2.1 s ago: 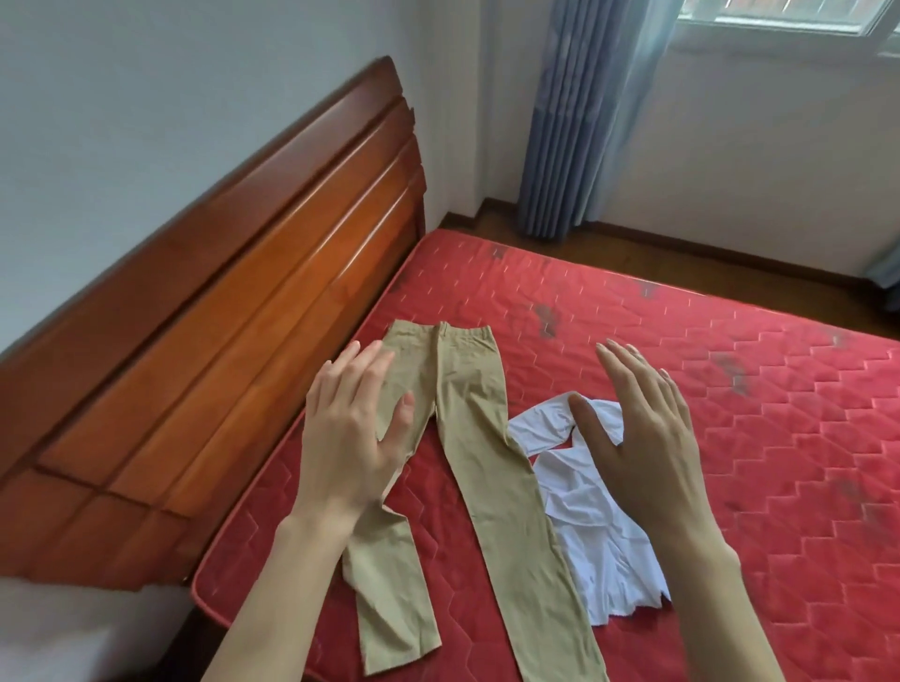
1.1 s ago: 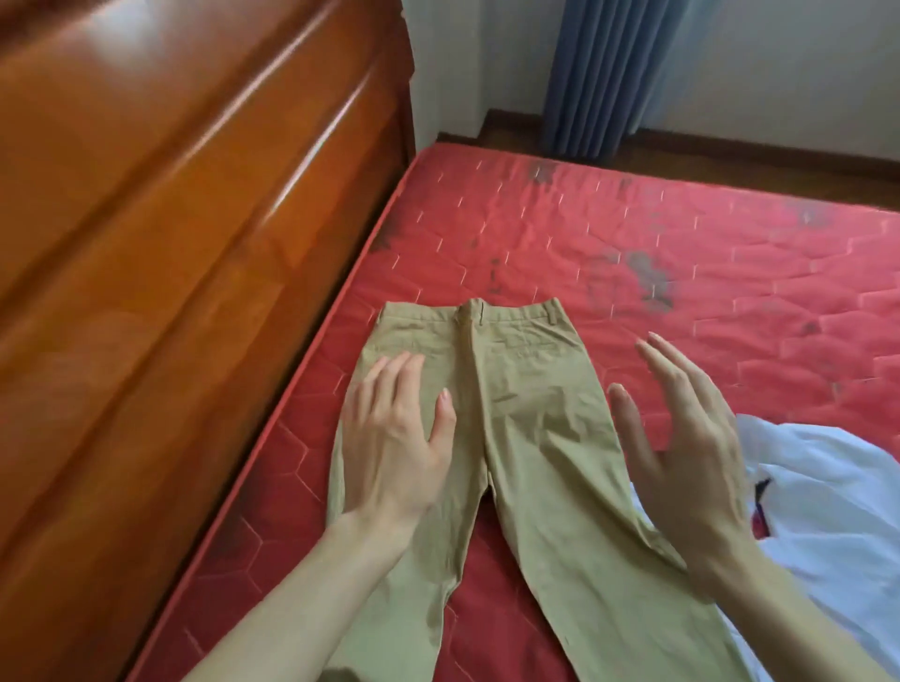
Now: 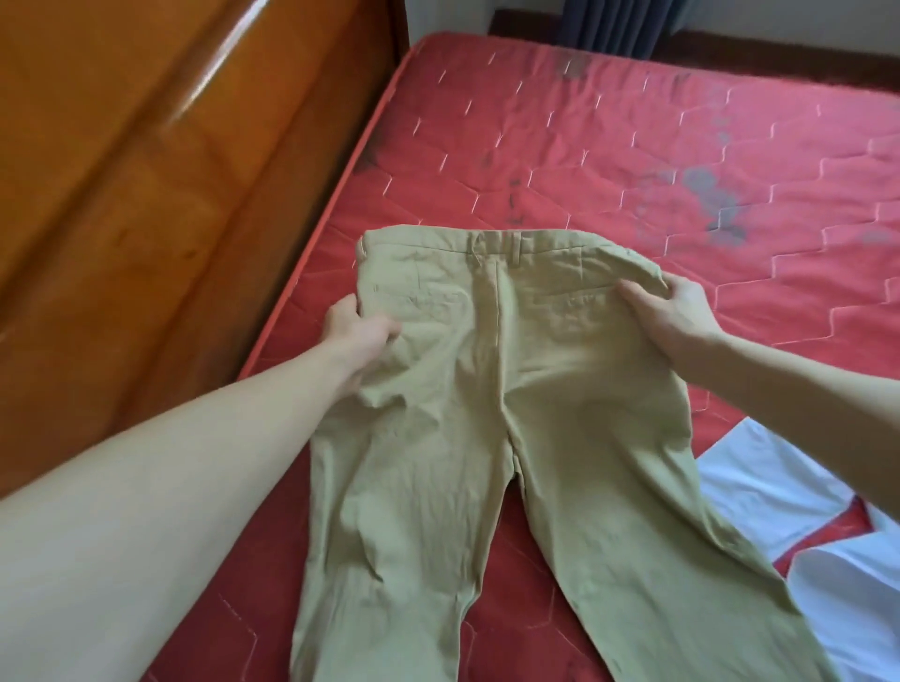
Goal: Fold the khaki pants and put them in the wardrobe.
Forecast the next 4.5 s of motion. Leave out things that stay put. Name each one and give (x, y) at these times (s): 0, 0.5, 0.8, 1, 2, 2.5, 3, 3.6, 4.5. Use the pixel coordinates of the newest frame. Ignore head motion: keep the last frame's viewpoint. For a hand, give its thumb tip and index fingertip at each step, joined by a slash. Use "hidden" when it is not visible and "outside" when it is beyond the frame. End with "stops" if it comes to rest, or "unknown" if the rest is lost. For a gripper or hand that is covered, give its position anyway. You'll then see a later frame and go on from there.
khaki pants: (541, 478) (746, 409) hidden hidden hidden hidden hidden hidden hidden
left hand: (398, 329)/(387, 304) outside/(430, 79) unknown

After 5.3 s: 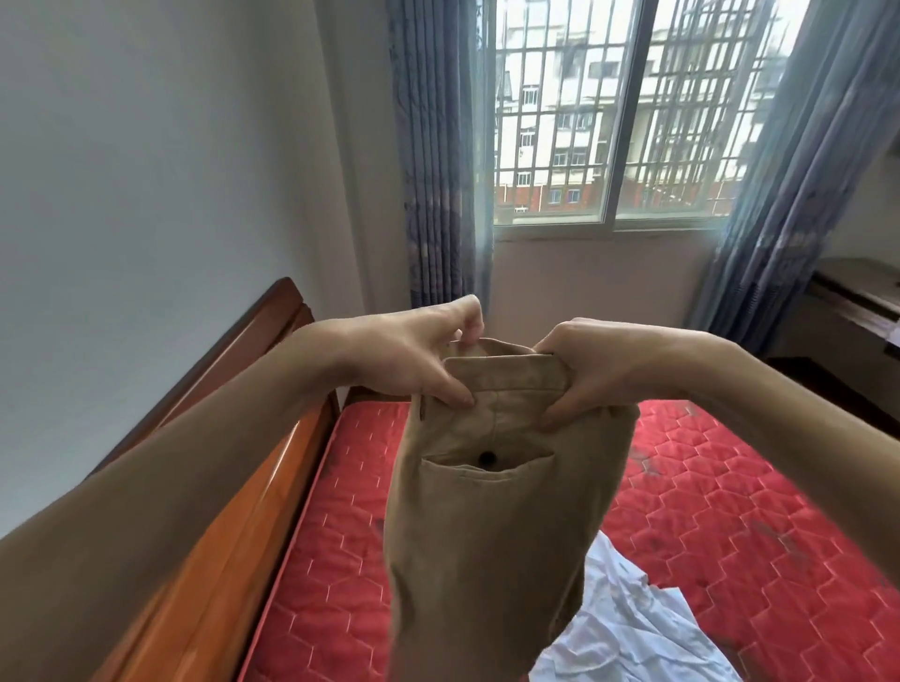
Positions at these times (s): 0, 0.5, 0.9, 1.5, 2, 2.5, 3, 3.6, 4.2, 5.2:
khaki pants: (492, 541) (434, 482) (417, 369) (427, 352) (442, 507) (453, 593) (460, 626) (461, 638) (464, 645) (461, 663)
left hand: (468, 405)/(473, 354) (387, 376)/(384, 382) (375, 237)/(373, 247) (386, 320)/(392, 322) (384, 637)/(406, 615) outside outside outside outside outside
right hand: (542, 427)/(550, 406) (469, 395)/(471, 385) (447, 240)/(452, 239) (458, 310)/(453, 315) (503, 617)/(486, 593) outside outside outside outside outside

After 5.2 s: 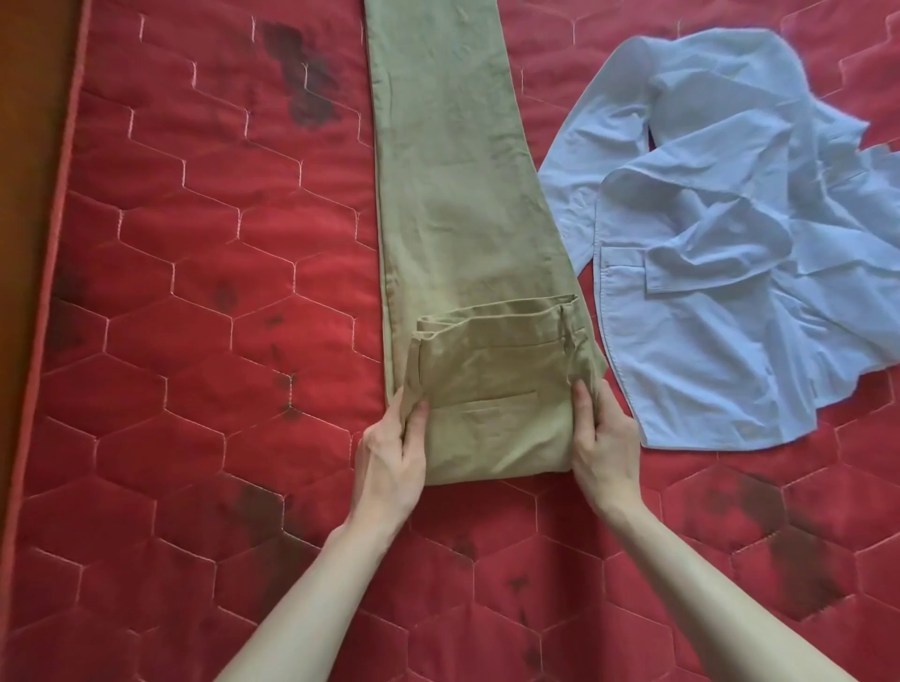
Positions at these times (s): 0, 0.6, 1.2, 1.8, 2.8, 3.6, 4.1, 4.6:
khaki pants: (475, 281) (476, 281) (474, 277) (474, 293) (459, 330) (460, 320) stops
left hand: (420, 401)/(418, 371) (474, 400)/(454, 349) (395, 421)/(436, 359) (401, 423)/(428, 335) (395, 404)/(401, 432) (395, 388)/(356, 361) (412, 370)/(397, 317) (446, 408)/(435, 341)
right hand: (578, 384)/(570, 393) (508, 398)/(522, 339) (579, 401)/(548, 343) (566, 402)/(543, 337) (558, 375)/(565, 386) (564, 369)/(567, 381) (498, 379)/(523, 326) (492, 404)/(510, 340)

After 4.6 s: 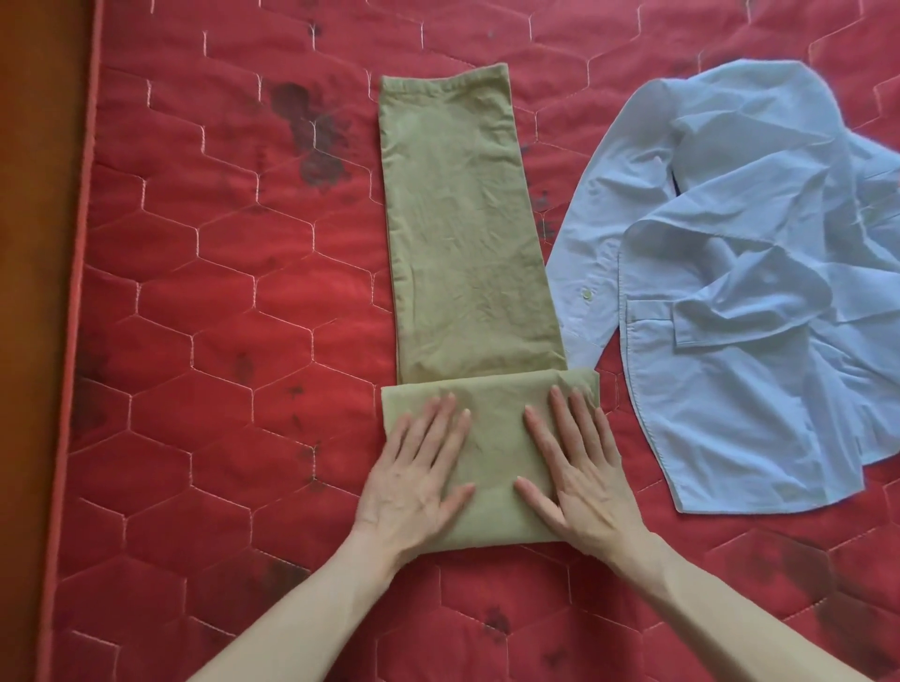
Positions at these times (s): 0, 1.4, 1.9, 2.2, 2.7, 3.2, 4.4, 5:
khaki pants: (481, 380) (487, 355) (469, 330) (471, 327) (476, 324) (474, 331) (452, 328) (476, 330)
left hand: (471, 478)/(457, 409) (425, 378)/(410, 366) (387, 304)/(385, 323) (411, 326)/(393, 289) (471, 439)/(459, 352) (430, 433)/(466, 364) (400, 309)/(367, 339) (405, 311)/(420, 322)
right hand: (518, 473)/(535, 405) (599, 369)/(620, 365) (565, 285)/(565, 298) (545, 311)/(559, 269) (512, 416)/(517, 329) (570, 434)/(536, 366) (494, 300)/(537, 281) (525, 301)/(509, 300)

